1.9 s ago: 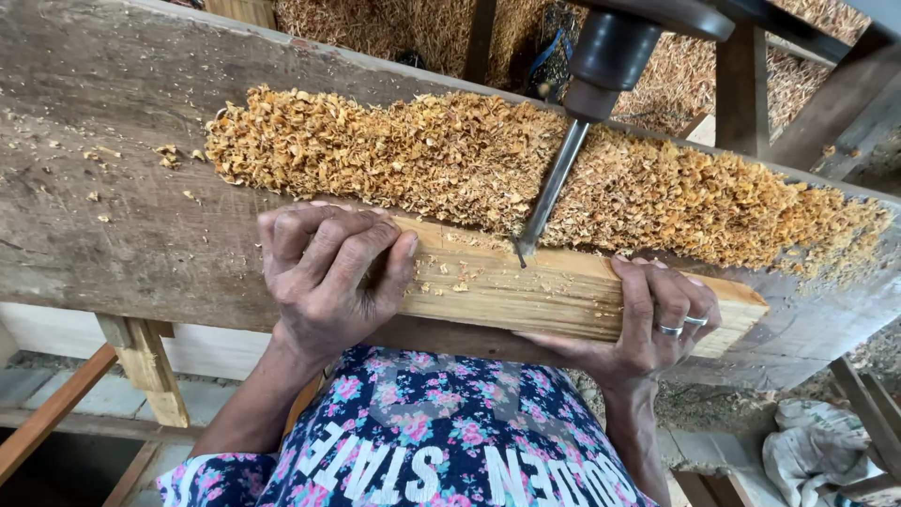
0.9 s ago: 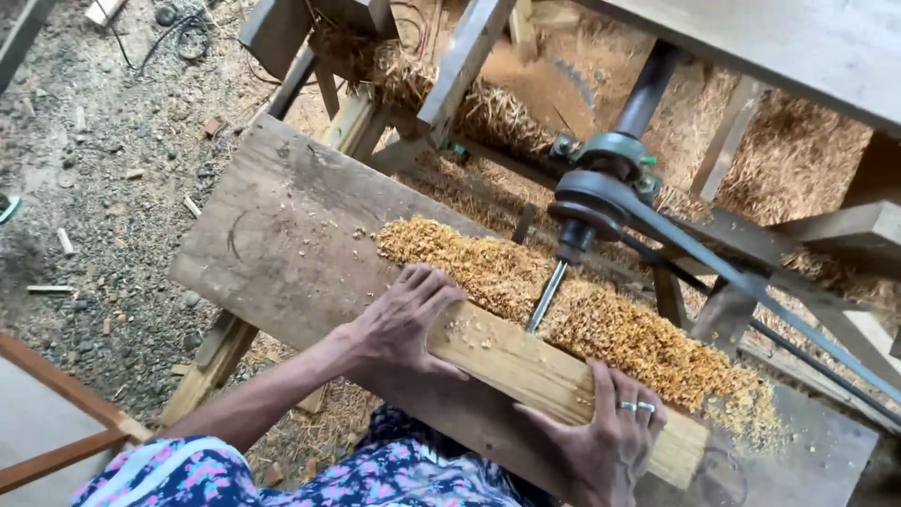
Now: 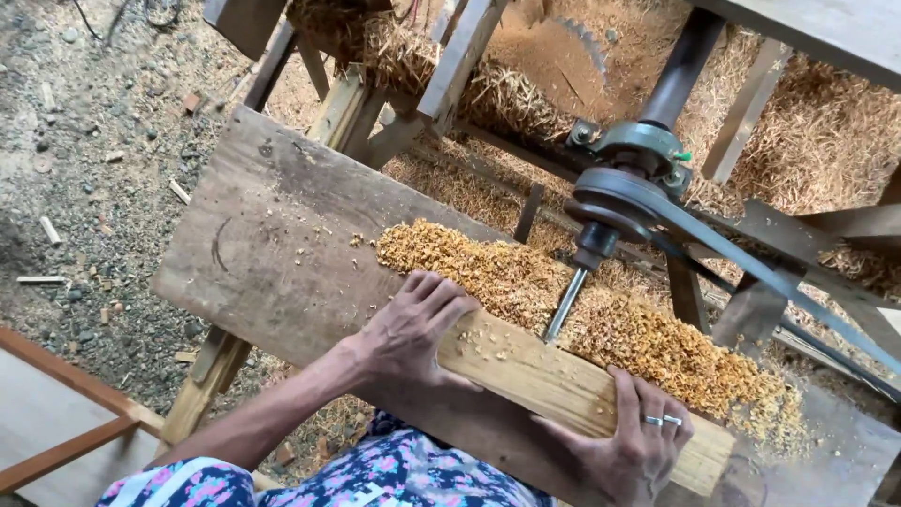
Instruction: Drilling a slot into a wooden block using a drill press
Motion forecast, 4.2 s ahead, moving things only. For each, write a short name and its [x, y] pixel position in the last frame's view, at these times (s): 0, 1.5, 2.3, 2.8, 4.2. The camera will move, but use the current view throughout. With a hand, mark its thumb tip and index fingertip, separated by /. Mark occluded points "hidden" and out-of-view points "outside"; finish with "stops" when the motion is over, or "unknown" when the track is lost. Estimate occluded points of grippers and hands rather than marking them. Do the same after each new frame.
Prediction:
light wooden block: [566, 392] [558, 367] [562, 351] [562, 370] [568, 367]
left hand: [474, 390]/[473, 307] [482, 369]/[474, 315] [492, 356]/[482, 297] [488, 371]/[480, 313] [484, 370]/[479, 300]
right hand: [539, 413]/[620, 375] [558, 381]/[597, 359] [587, 362]/[602, 350] [579, 385]/[603, 368] [562, 407]/[616, 367]

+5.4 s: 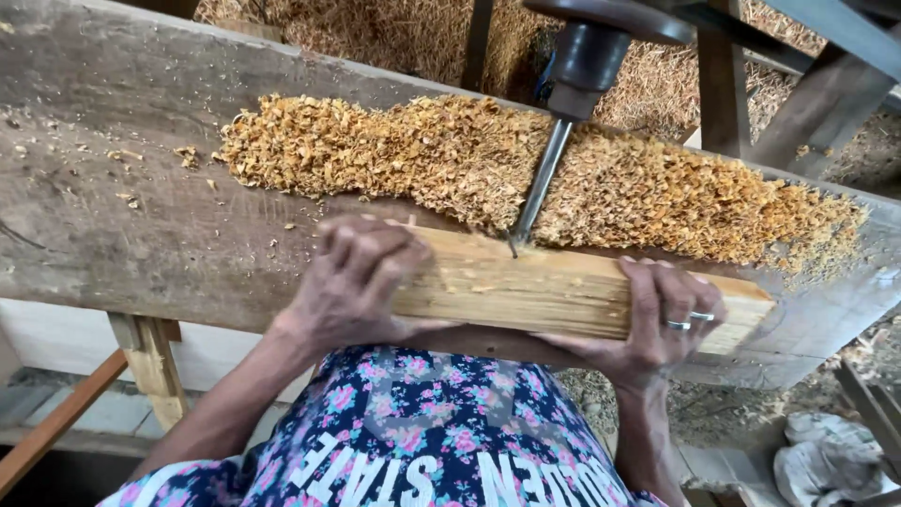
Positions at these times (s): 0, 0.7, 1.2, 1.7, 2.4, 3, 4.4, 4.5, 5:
light wooden block: [563, 292] [554, 291] [540, 269] [572, 282] [611, 288] [546, 274] [549, 289] [576, 299] [577, 300]
left hand: [451, 316]/[420, 255] [459, 314]/[431, 251] [438, 296]/[403, 225] [465, 317]/[427, 230] [508, 321]/[477, 238] [451, 308]/[418, 227] [440, 300]/[409, 237] [477, 321]/[447, 257] [470, 331]/[445, 255]
right hand: [579, 302]/[624, 263] [576, 306]/[624, 270] [581, 273]/[606, 236] [572, 320]/[644, 251] [603, 329]/[681, 255] [534, 320]/[627, 245] [575, 274]/[609, 254] [596, 303]/[642, 273] [609, 303]/[634, 269]

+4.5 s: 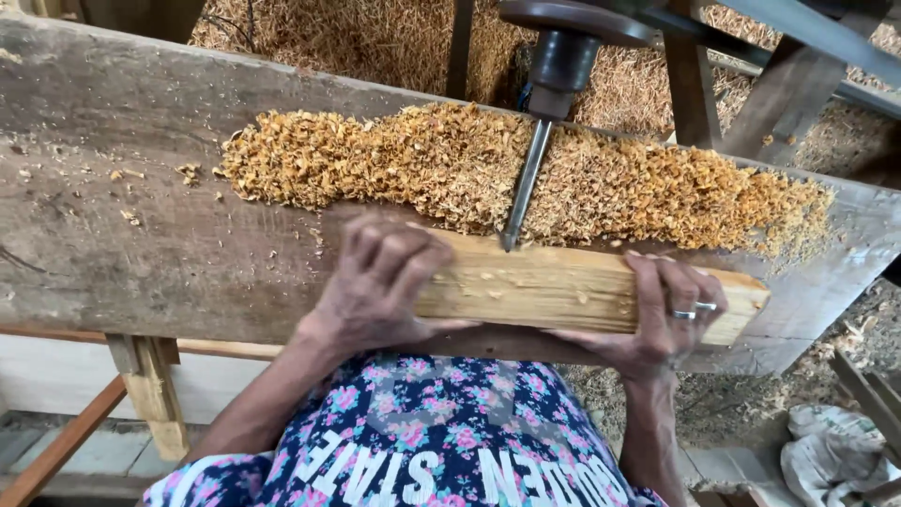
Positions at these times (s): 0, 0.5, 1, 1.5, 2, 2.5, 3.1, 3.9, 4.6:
light wooden block: [570, 289] [571, 289] [552, 283] [612, 289] [548, 278] [604, 293] [544, 280] [558, 283] [561, 296]
left hand: [477, 315]/[445, 255] [472, 325]/[443, 253] [435, 287]/[401, 241] [510, 331]/[493, 255] [453, 326]/[417, 251] [510, 337]/[496, 255] [448, 329]/[395, 243] [458, 326]/[401, 250] [470, 335]/[412, 252]
right hand: [590, 292]/[632, 260] [602, 291]/[623, 257] [587, 276]/[599, 234] [597, 324]/[675, 247] [541, 315]/[620, 237] [593, 322]/[662, 251] [528, 311]/[609, 237] [533, 313]/[617, 236] [532, 319]/[618, 251]

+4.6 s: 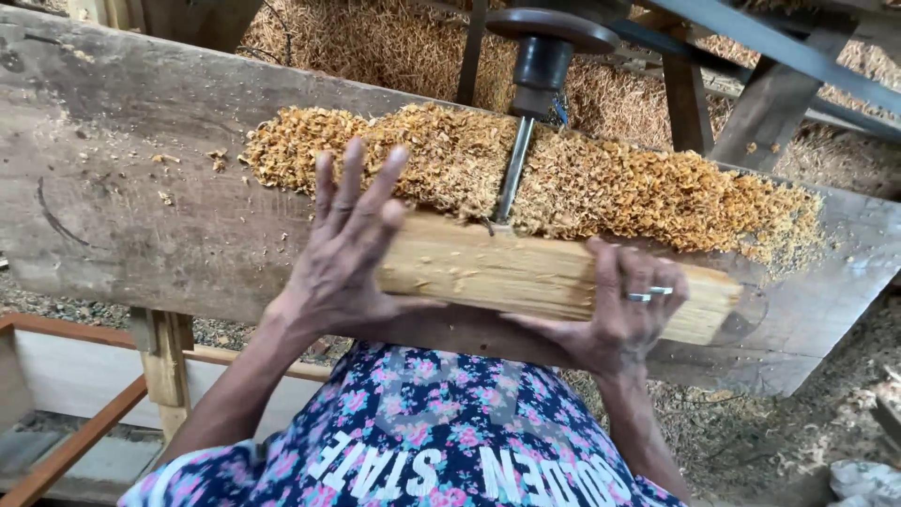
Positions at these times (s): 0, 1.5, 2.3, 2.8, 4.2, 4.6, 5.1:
light wooden block: [542, 276] [565, 261] [506, 265] [536, 270] outside outside outside
left hand: [455, 309]/[395, 209] [462, 299]/[410, 202] [426, 299]/[357, 187] [454, 311]/[387, 196] [387, 484]/[285, 459] outside/[360, 461] outside/[353, 470]
right hand: [521, 307]/[603, 243] [539, 294]/[613, 228] [508, 303]/[587, 230] [534, 300]/[617, 234] outside [634, 446]/outside [605, 460]/[645, 493]

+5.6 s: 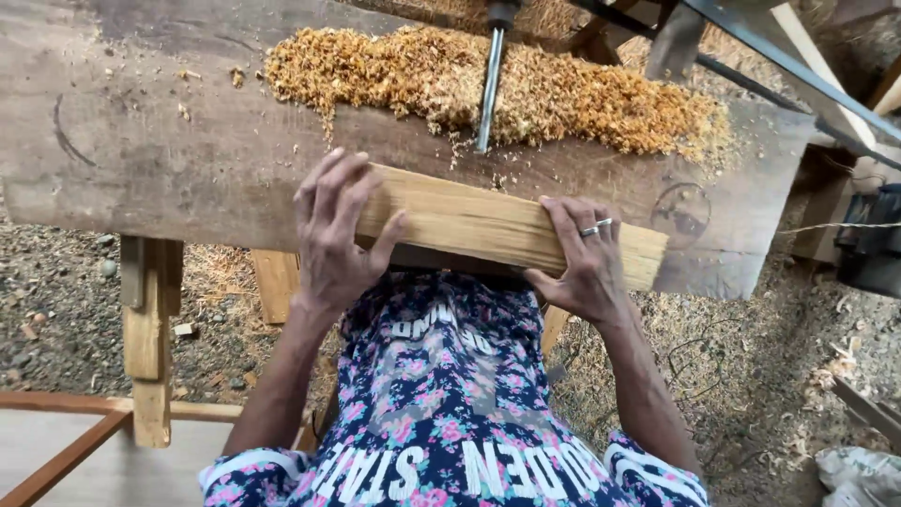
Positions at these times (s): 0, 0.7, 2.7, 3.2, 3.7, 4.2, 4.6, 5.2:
light wooden block: [500, 227] [520, 153] [516, 154] [487, 161] [458, 175] [511, 237] [409, 324] outside
left hand: [406, 212]/[382, 179] [417, 130]/[393, 114] [405, 92]/[396, 96] [420, 107]/[413, 109] [369, 113]/[362, 113] [401, 203]/[389, 193] [465, 344]/[466, 311] [283, 391]/[270, 374]
right hand: [528, 268]/[544, 199] [542, 200]/[584, 134] [559, 209]/[598, 133] unknown

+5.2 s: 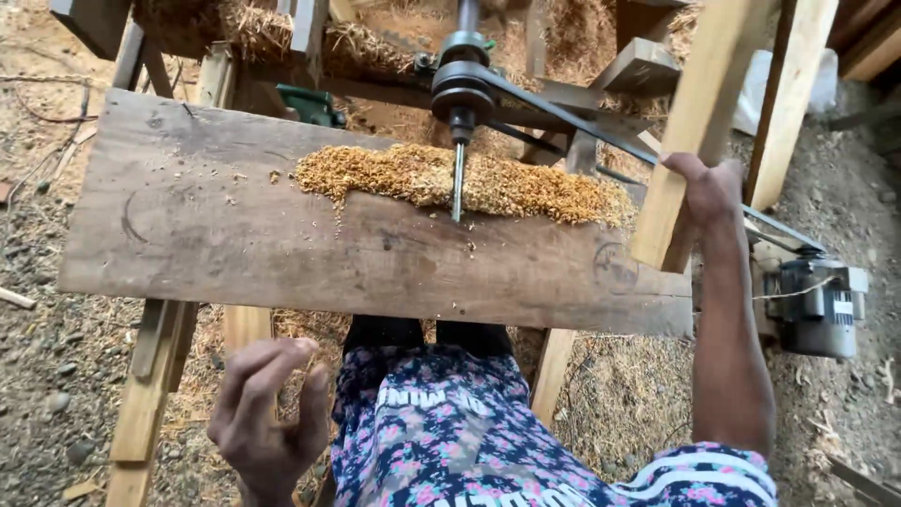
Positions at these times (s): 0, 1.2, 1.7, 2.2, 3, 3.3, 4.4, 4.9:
light wooden block: [704, 113] [303, 352] [309, 345] [328, 331] [411, 278] [407, 251] [423, 227] [424, 226]
left hand: [315, 368]/[305, 353] [144, 363]/[195, 320] [157, 359]/[207, 310] [176, 342]/[224, 292] [431, 314]/[383, 249] [425, 268]/[387, 225] [444, 236]/[409, 207] [444, 235]/[410, 206]
right hand: [663, 162]/[673, 161] [459, 374]/[460, 350] [461, 359]/[465, 339] [474, 346]/[476, 326] [464, 311]/[503, 250] [469, 278]/[503, 235] [473, 246]/[504, 213] [475, 245]/[505, 213]

